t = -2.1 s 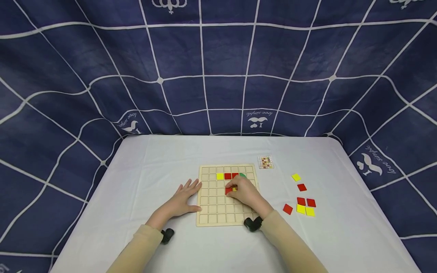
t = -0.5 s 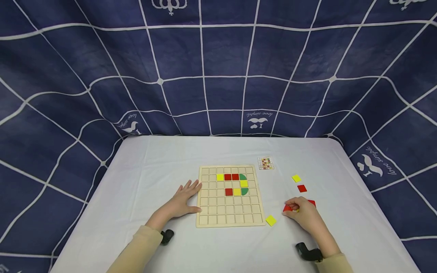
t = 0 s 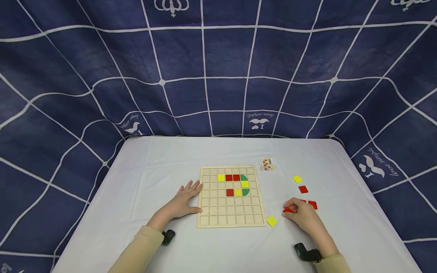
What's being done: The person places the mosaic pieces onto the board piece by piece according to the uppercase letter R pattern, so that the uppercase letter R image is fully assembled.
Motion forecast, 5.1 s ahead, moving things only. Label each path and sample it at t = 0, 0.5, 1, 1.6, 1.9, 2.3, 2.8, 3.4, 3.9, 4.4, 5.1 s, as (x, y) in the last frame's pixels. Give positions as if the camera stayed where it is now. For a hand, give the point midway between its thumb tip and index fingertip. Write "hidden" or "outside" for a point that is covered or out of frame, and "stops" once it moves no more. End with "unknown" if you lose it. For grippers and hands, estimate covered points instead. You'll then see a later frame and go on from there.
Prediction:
red square tile: (289, 210) (262, 198) (232, 192) (222, 190) stops
yellow square tile: (272, 221) (272, 221) (272, 221) (272, 221) (272, 221) (272, 221) (272, 221) (272, 221) (271, 219) (272, 214) (237, 185)
right hand: (283, 214) (259, 202) (229, 195) (218, 193) (217, 194) (218, 194) (249, 195) (268, 219) (267, 224) (268, 219) (234, 187)

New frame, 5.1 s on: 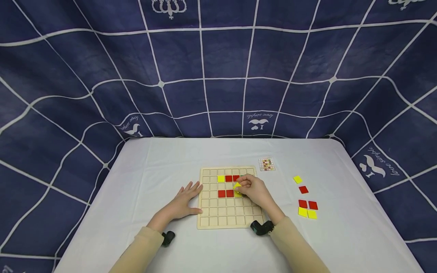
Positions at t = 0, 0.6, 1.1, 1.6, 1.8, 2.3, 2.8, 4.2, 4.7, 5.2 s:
yellow square tile: (237, 186) (224, 182) (221, 184) stops
red square tile: (303, 190) (303, 190) (303, 190) (303, 190) (303, 190) (303, 190) (303, 190) (257, 193) (232, 200) (222, 202)
right hand: (234, 188) (221, 184) (218, 186) (220, 185) (229, 183) (272, 182) (304, 187) (256, 196) (230, 202) (220, 204)

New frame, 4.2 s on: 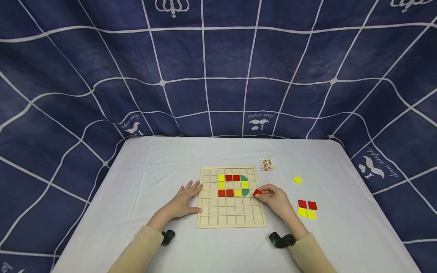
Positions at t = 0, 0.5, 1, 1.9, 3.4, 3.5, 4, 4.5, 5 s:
red square tile: (257, 193) (232, 199) (222, 201) stops
red square tile: (312, 206) (312, 206) (312, 206) (312, 206) (312, 203) (312, 203) (302, 196) (248, 203) (226, 207)
right hand: (256, 196) (230, 201) (220, 203) (227, 203) (314, 207) (314, 207) (302, 202) (248, 207) (225, 211)

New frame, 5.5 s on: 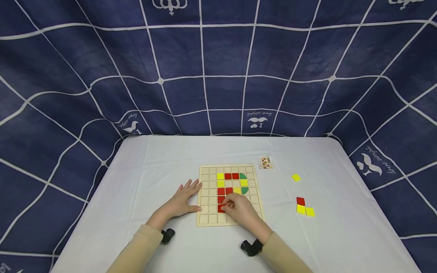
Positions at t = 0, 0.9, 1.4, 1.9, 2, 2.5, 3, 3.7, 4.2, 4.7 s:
red square tile: (300, 201) (300, 201) (301, 200) (301, 199) (301, 199) (301, 199) (296, 196) (245, 200) (223, 210) (221, 215)
right hand: (220, 211) (241, 205) (289, 196) (298, 201) (299, 201) (301, 203) (296, 200) (243, 205) (221, 214) (218, 218)

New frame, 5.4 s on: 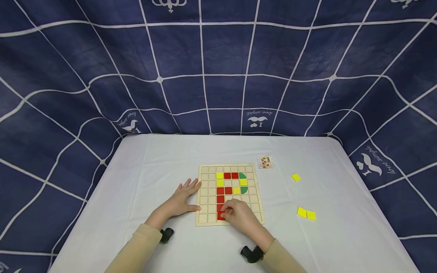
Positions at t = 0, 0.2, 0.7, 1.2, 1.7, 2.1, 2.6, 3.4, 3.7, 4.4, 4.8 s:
yellow square tile: (302, 212) (302, 212) (302, 212) (302, 212) (302, 212) (302, 212) (301, 211) (291, 203) (266, 197) (235, 196) (230, 198)
right hand: (219, 218) (219, 219) (218, 218) (218, 220) (255, 199) (292, 203) (299, 214) (287, 208) (264, 202) (234, 200) (228, 201)

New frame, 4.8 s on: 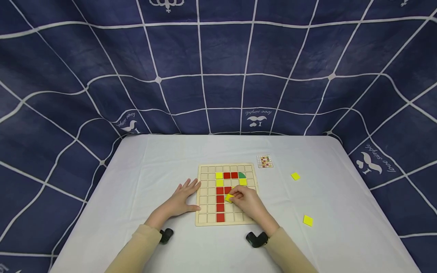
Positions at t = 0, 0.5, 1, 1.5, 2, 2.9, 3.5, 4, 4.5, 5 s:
yellow square tile: (308, 221) (308, 221) (308, 221) (308, 221) (308, 220) (308, 219) (306, 216) (279, 205) (249, 204) (237, 207)
right hand: (227, 200) (225, 200) (227, 201) (229, 200) (273, 198) (305, 222) (303, 219) (275, 208) (247, 207) (234, 209)

